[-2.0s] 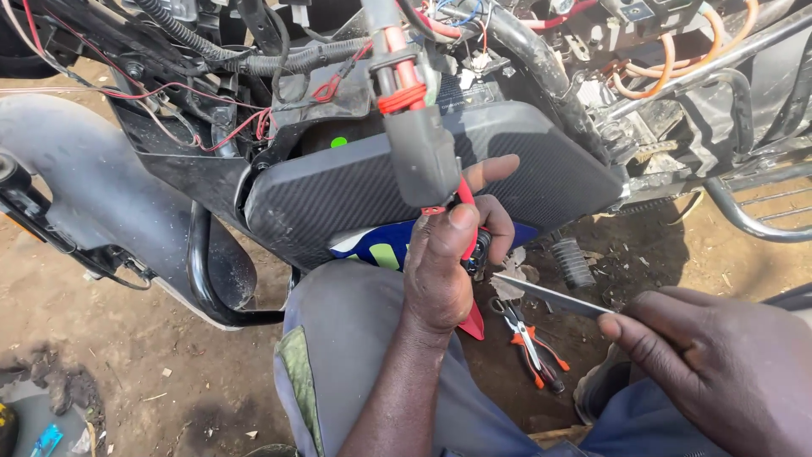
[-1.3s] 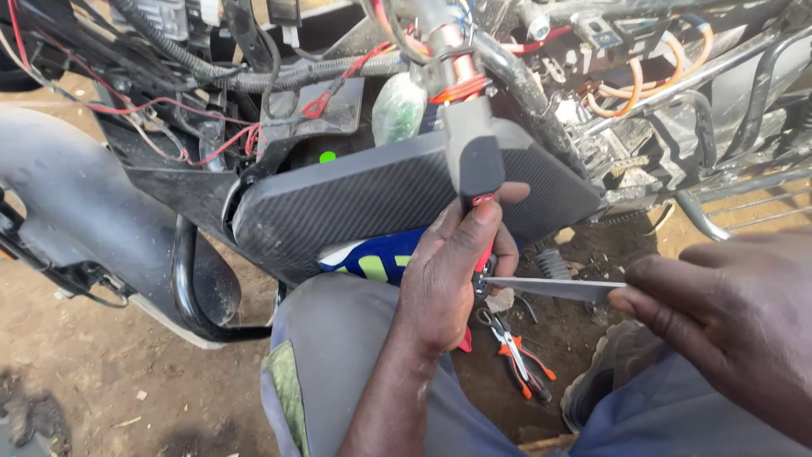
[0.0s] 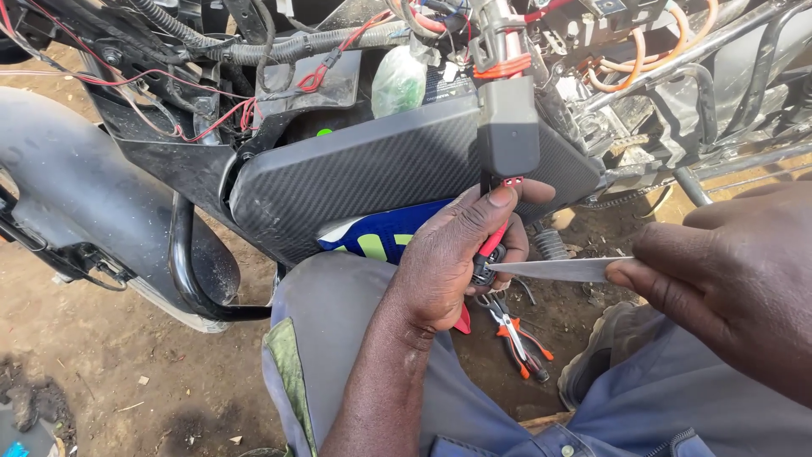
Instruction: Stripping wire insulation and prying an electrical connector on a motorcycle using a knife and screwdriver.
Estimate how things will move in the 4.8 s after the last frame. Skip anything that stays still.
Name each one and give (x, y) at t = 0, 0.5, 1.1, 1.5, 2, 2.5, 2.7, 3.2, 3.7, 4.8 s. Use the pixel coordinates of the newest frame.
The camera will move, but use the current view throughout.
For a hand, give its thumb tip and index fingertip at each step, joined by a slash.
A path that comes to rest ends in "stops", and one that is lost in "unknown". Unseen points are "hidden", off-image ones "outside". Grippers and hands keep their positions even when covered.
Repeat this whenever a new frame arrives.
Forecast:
knife with tape-wrapped handle: (590, 269) (598, 271) (593, 269) (619, 257) (677, 355) (666, 375) (659, 365) (665, 359) (649, 363) (639, 366)
red and black cable with connector plug: (509, 140) (513, 139) (522, 147) (512, 147) (446, 185) (426, 210) (430, 224) (449, 231) (444, 225) (440, 236)
left hand: (508, 187)/(552, 195) (508, 191)/(552, 194) (517, 195)/(561, 208) (515, 192)/(563, 204) (584, 234)/(584, 215) (596, 246)/(587, 200) (595, 248)/(578, 205) (587, 252)/(573, 218) (586, 245)/(574, 215) (593, 252)/(583, 218)
right hand: (622, 265)/(692, 289) (627, 267)/(700, 292) (623, 269)/(673, 274) (652, 261)/(679, 260) (680, 356)/(657, 378) (678, 385)/(654, 403) (676, 372)/(647, 393) (675, 352)/(650, 380) (653, 353)/(618, 372) (650, 366)/(618, 383)

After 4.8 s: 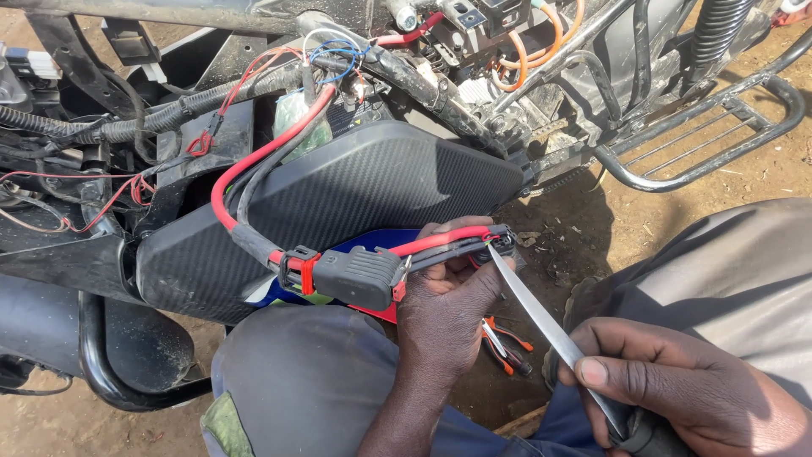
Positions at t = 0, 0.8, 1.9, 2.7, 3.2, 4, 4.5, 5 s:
knife with tape-wrapped handle: (579, 364) (585, 367) (648, 311) (551, 275) (561, 243) (581, 258) (582, 259) (565, 261)
red and black cable with connector plug: (358, 277) (357, 281) (352, 288) (364, 299) (369, 303) (370, 302) (368, 301) (380, 310)
left hand: (509, 261)/(492, 230) (509, 261)/(492, 229) (509, 268)/(487, 230) (504, 263)/(496, 238) (515, 279)/(485, 209) (495, 295)/(483, 269) (492, 299)/(480, 282) (528, 292)/(506, 206)
right hand: (586, 364)/(564, 385) (590, 363)/(570, 384) (647, 280)/(622, 294) (515, 268)/(493, 225) (516, 261)/(508, 211) (524, 301)/(532, 244) (522, 304)/(534, 269) (538, 245)/(522, 236)

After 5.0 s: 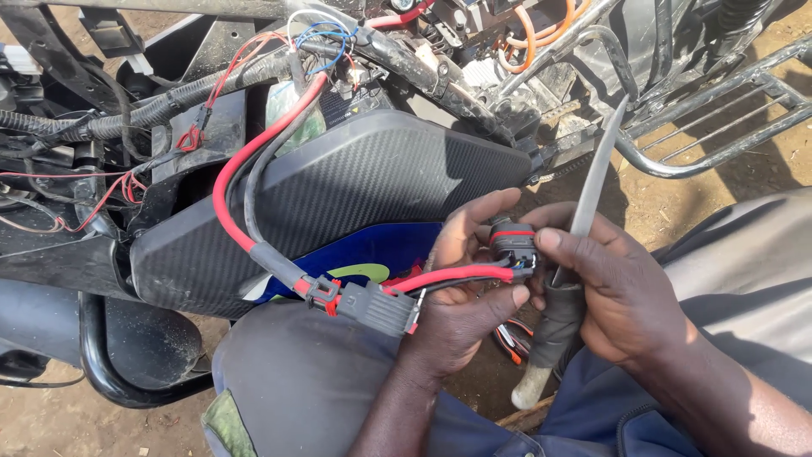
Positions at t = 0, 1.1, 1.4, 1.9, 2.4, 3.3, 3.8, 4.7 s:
knife with tape-wrapped handle: (574, 254) (598, 253) (568, 231) (518, 280) (541, 293) (645, 276) stops
red and black cable with connector plug: (377, 307) (354, 289) (351, 288) (310, 283) (329, 282) (329, 290) (336, 281) (338, 285)
left hand: (532, 289)/(510, 196) (524, 270)/(517, 236) (501, 257)/(495, 225) (474, 266)/(469, 238) (483, 252)/(470, 223) (507, 287)/(501, 273) stops
right hand: (544, 238)/(527, 227) (609, 205)/(578, 252) (560, 221)/(540, 224) (518, 237)/(505, 264) (540, 222)/(520, 268) (521, 286)/(571, 302) (518, 287)/(571, 302) (516, 283)/(554, 305)

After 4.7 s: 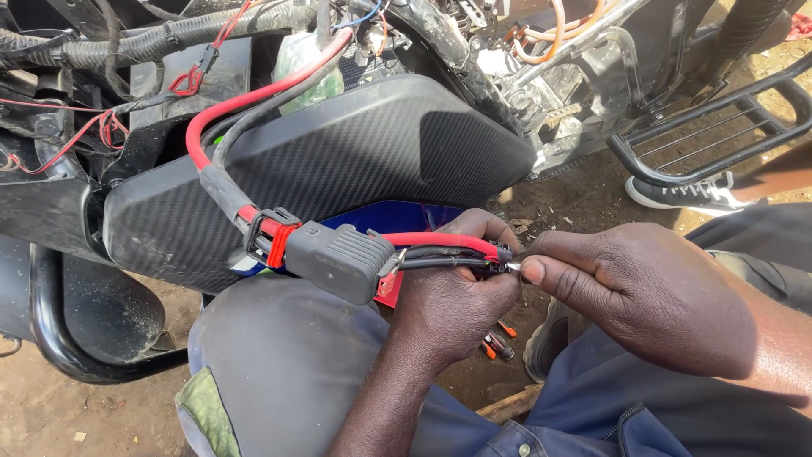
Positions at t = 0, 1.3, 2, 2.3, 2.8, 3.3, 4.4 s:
knife with tape-wrapped handle: (660, 270) (656, 266) (665, 278) (657, 279) (651, 276) (635, 310) (572, 308)
red and black cable with connector plug: (340, 260) (381, 250) (339, 296) (335, 295) (339, 294) (367, 306) (320, 299)
left hand: (514, 269)/(511, 260) (510, 281)/(505, 273) (514, 284)/(500, 254) (512, 291)/(481, 236) (495, 277)/(475, 236) (468, 295)/(462, 261) (469, 278)/(437, 238)
right hand: (528, 270)/(561, 296) (518, 276)/(531, 301) (533, 263)/(576, 287) (520, 282)/(546, 287) (510, 287)/(532, 284) (482, 298)/(514, 298) (522, 314)/(512, 308)

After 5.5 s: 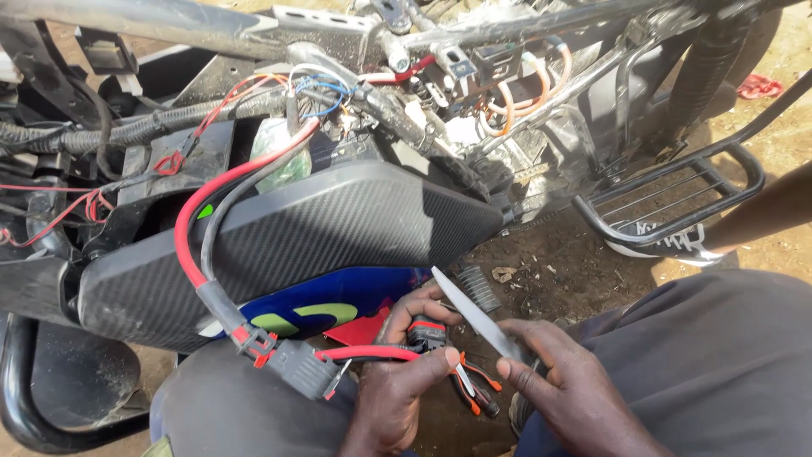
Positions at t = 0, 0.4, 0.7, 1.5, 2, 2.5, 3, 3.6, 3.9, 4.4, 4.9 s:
knife with tape-wrapped handle: (520, 358) (501, 362) (524, 373) (515, 365) (553, 319) (521, 356) (512, 409) (542, 433) (526, 429) (492, 422) (490, 425)
red and black cable with connector plug: (304, 369) (309, 366) (309, 363) (319, 370) (318, 370) (315, 365) (333, 375) (325, 362) (322, 365) (341, 361) (346, 371)
left hand: (456, 359)/(451, 326) (447, 346)/(442, 297) (450, 342)/(442, 293) (462, 343)/(443, 292) (457, 341)/(437, 293) (454, 338)/(430, 288) (457, 336)/(443, 296) (444, 320)/(420, 293) (440, 320)/(415, 286) (444, 322)/(416, 288) (441, 324)/(416, 296)
right hand: (500, 363)/(494, 328) (491, 364)/(494, 300) (551, 160)/(524, 91) (479, 353)/(481, 312) (526, 298)/(519, 300) (490, 325)/(493, 336) (517, 411)/(491, 431) (546, 391)/(496, 399) unknown

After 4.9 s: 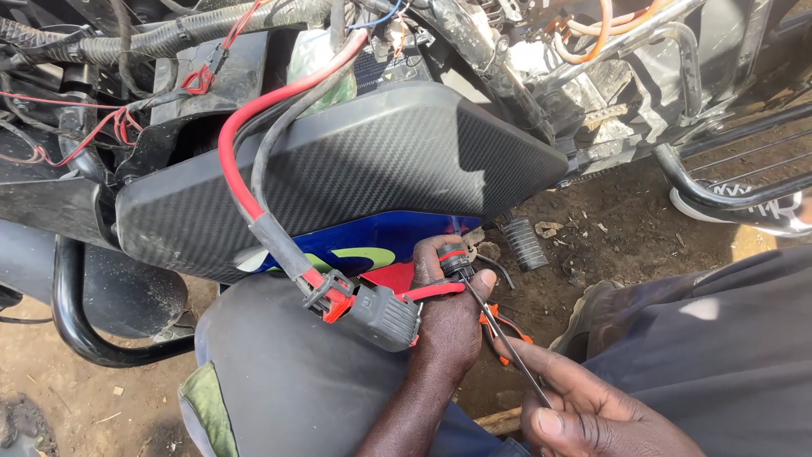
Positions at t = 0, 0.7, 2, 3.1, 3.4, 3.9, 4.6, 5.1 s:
knife with tape-wrapped handle: (538, 391) (580, 399) (749, 354) (565, 328) (572, 306) (584, 284) (599, 268) (604, 269)
red and black cable with connector plug: (384, 317) (335, 309) (322, 319) (312, 330) (309, 328) (316, 330) (336, 336) (340, 330)
left hand: (488, 279)/(462, 247) (497, 300)/(480, 244) (503, 331)/(488, 256) (502, 372)/(498, 287) (512, 373)/(499, 308) (511, 375)/(506, 321) (525, 371)/(512, 318) (526, 365)/(513, 324)
right hand: (542, 414)/(490, 343) (619, 437)/(526, 354) (732, 377)/(682, 351) (551, 347)/(568, 377) (584, 322)/(554, 307) (566, 304)/(603, 275) (534, 285)/(613, 270) (554, 280)/(582, 262)

